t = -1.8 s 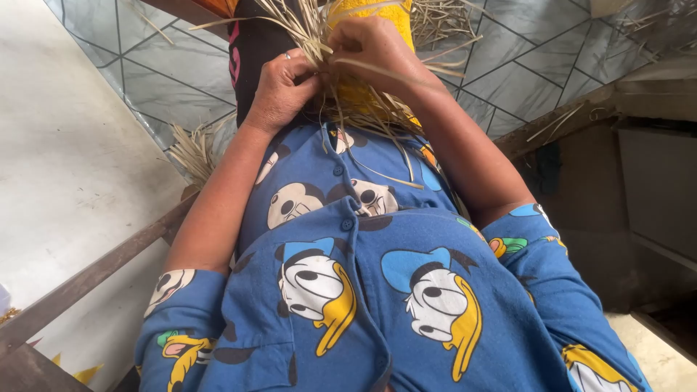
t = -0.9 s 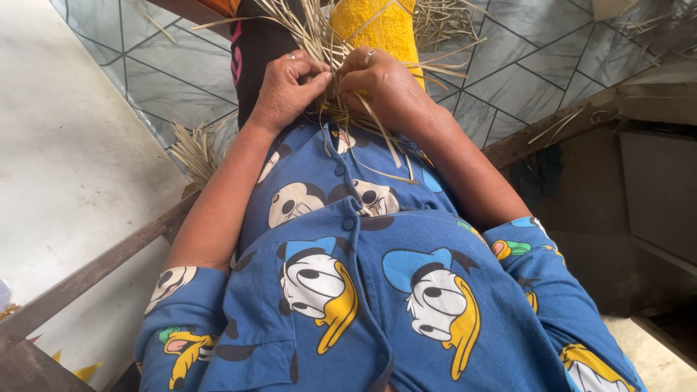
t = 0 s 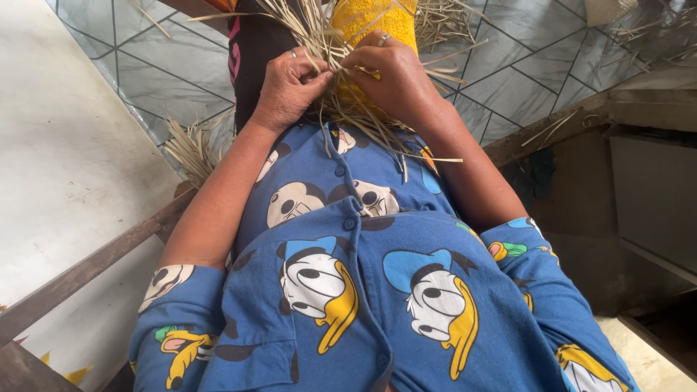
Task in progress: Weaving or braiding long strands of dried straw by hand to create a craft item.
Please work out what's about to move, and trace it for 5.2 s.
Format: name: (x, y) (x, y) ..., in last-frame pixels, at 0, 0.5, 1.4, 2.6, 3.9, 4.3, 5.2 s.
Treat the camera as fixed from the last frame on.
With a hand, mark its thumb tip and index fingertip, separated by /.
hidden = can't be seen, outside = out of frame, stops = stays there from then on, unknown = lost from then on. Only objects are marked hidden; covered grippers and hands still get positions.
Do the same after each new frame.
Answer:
left hand: (331, 73)/(329, 74) (343, 87)/(333, 59) (319, 83)/(313, 57) (303, 69)/(317, 76) (336, 94)/(330, 86) (339, 93)/(325, 76) (325, 87)/(333, 81)
right hand: (351, 72)/(342, 65) (345, 75)/(348, 69) (345, 88)/(340, 82) (336, 77)/(338, 73) (333, 84)/(335, 80) stops

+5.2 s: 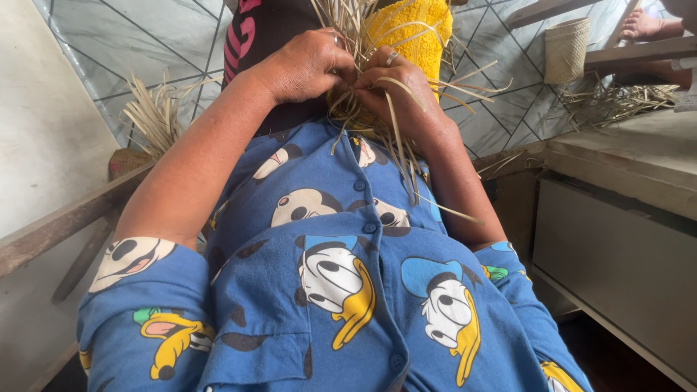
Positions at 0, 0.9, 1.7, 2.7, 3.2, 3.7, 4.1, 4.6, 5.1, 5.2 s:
partly woven dried straw piece: (355, 74) (355, 73) (359, 67) (355, 76) (351, 73) (346, 65) stops
left hand: (341, 87)/(351, 83) (331, 70)/(341, 80) (356, 94)/(351, 83) (355, 74)/(349, 85) (347, 69)/(343, 77) (343, 76)/(333, 83) (350, 69)/(346, 72) (344, 66)/(339, 76) (355, 69)/(338, 83) (354, 75)/(337, 84)
right hand: (352, 90)/(355, 88) (358, 92)/(361, 90) (364, 53)/(367, 51) (351, 89)/(367, 92) (359, 66)/(362, 74) (340, 39)/(345, 55) (365, 58)/(369, 64) (352, 34)/(361, 46) (351, 51)/(345, 52) (350, 46)/(344, 51)

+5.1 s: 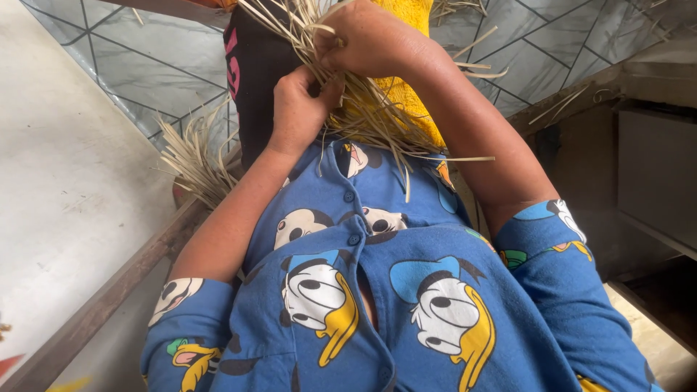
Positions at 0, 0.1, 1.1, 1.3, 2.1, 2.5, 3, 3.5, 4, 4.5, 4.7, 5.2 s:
left hand: (342, 77)/(330, 94) (343, 82)/(330, 94) (335, 75)/(335, 77) (333, 71)/(335, 72) (346, 78)/(337, 92) (345, 76)/(348, 89) (344, 75)/(329, 94) (340, 74)/(338, 83) (350, 58)/(349, 61) (341, 65)/(346, 62) (342, 64)/(348, 63) (354, 71)/(330, 95)
right hand: (335, 58)/(330, 60) (333, 53)/(329, 60) (352, 97)/(369, 100) (354, 68)/(360, 66) (343, 50)/(362, 59) (352, 33)/(350, 22) (348, 54)/(343, 52) (334, 46)/(334, 44) (357, 80)/(355, 81) (356, 80)/(357, 77) (353, 77)/(349, 75) (353, 59)/(367, 67)

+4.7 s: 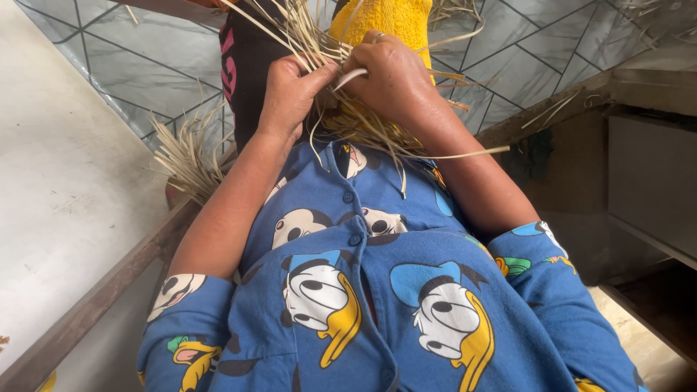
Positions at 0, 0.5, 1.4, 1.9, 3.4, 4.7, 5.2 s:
left hand: (338, 65)/(344, 65) (350, 73)/(326, 96) (345, 73)/(347, 78) (350, 78)/(342, 88) (314, 89)/(328, 87) (319, 101)/(327, 96) (339, 81)/(317, 93)
right hand: (349, 79)/(345, 76) (349, 61)/(363, 68) (358, 70)/(352, 67) (364, 64)/(374, 69) (353, 58)/(336, 64) (347, 85)/(335, 72) (366, 57)/(365, 57)

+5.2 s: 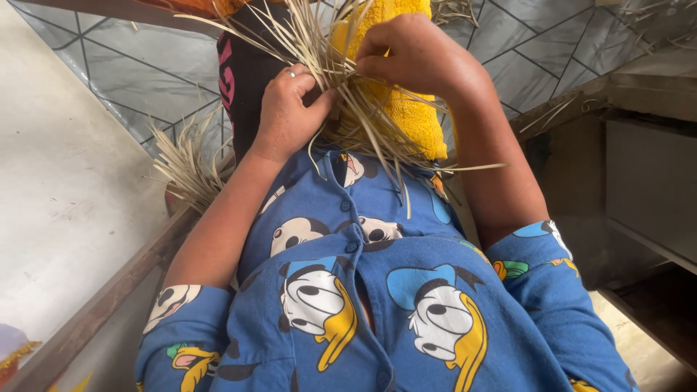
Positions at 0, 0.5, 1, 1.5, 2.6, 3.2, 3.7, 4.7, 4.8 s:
partly woven dried straw piece: (340, 85) (343, 84) (346, 90) (340, 90) (352, 88) (342, 91) (338, 94) (331, 96) (331, 97)
left hand: (339, 90)/(317, 102) (343, 78)/(324, 96) (351, 85)/(335, 97) (339, 61)/(310, 89) (343, 71)/(351, 82) (187, 1)/outside (314, 81)/(305, 98) (326, 114)/(317, 98) (337, 113)/(303, 117)
right hand: (366, 67)/(365, 67) (365, 76)/(367, 82) (370, 82)/(370, 86) (362, 69)/(342, 85) (366, 76)/(368, 74) (355, 84)/(358, 86) (349, 89)/(348, 84) (345, 91)/(337, 87) (345, 92)/(337, 89)

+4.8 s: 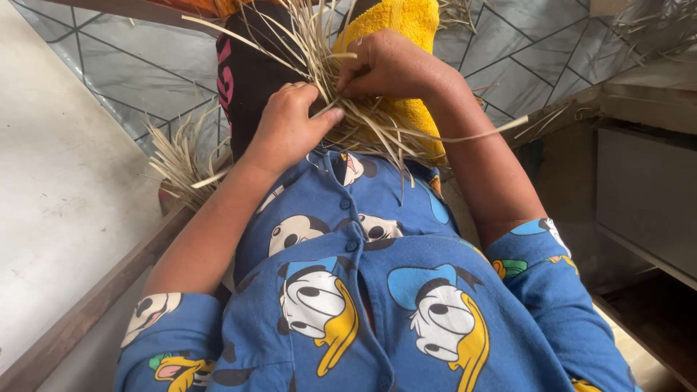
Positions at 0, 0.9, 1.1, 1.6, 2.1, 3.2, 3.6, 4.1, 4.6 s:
left hand: (339, 115)/(304, 117) (342, 103)/(328, 118) (337, 102)/(303, 115) (334, 108)/(302, 120) (336, 108)/(323, 122) (343, 105)/(341, 101) (348, 102)/(309, 115) (342, 109)/(324, 120) (349, 106)/(326, 122)
right hand: (347, 93)/(339, 91) (353, 98)/(347, 91) (355, 84)/(345, 84) (348, 96)/(341, 95) (334, 89)/(340, 85) (342, 123)/(341, 122) (356, 110)/(343, 102) (345, 88)/(337, 88) (353, 87)/(351, 81)

